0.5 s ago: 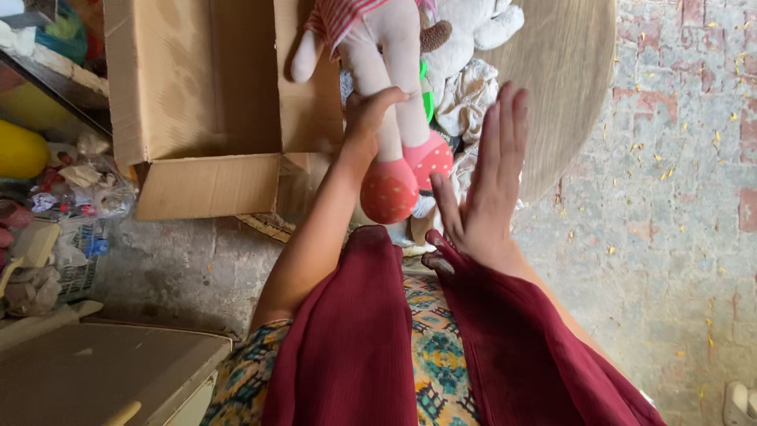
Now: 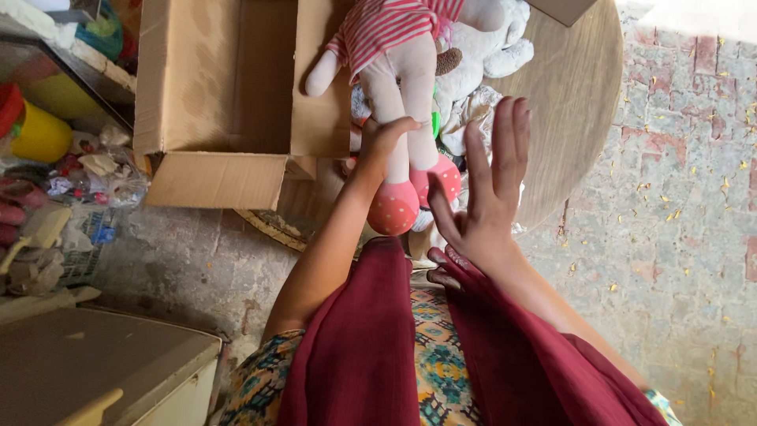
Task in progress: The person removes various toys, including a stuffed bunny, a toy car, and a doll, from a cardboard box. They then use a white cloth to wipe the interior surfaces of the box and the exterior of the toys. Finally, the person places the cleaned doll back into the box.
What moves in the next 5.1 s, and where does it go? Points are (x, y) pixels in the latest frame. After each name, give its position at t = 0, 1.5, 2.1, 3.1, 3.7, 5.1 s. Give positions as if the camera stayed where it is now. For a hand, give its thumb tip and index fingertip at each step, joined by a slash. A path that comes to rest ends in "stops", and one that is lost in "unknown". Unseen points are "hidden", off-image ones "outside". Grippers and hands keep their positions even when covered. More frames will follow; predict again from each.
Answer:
pink-haired plush doll in striped shirt: (390, 26) (376, 55) outside outside outside outside
left hand: (413, 125)/(408, 111) (370, 170)/(383, 142) (313, 85)/(340, 63) outside outside outside
right hand: (439, 183)/(473, 140) (430, 61)/(418, 49) outside outside outside outside

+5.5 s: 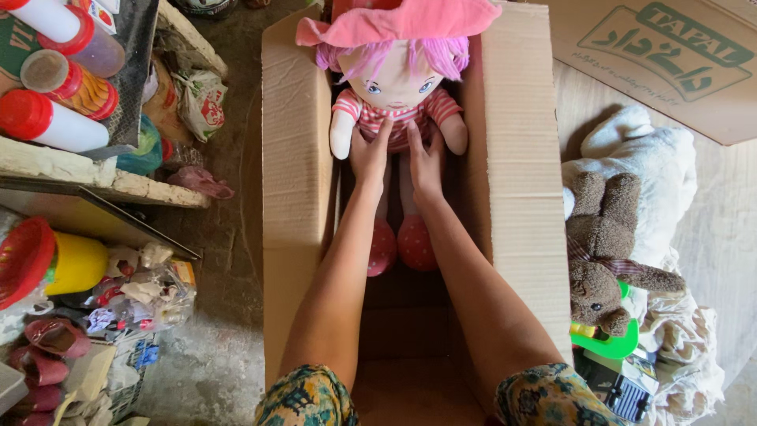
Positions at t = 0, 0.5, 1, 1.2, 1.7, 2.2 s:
pink-haired plush doll in striped shirt: (395, 124) (395, 121) (442, 177) stops
left hand: (389, 118)/(351, 108) (388, 137)/(366, 124) (432, 277)/(433, 261) (464, 311)/(451, 284) (599, 367)/(581, 315) outside/(605, 347)
right hand: (412, 128)/(428, 120) (405, 149)/(424, 130) (433, 292)/(421, 249) (474, 337)/(458, 315) outside outside/(680, 383)

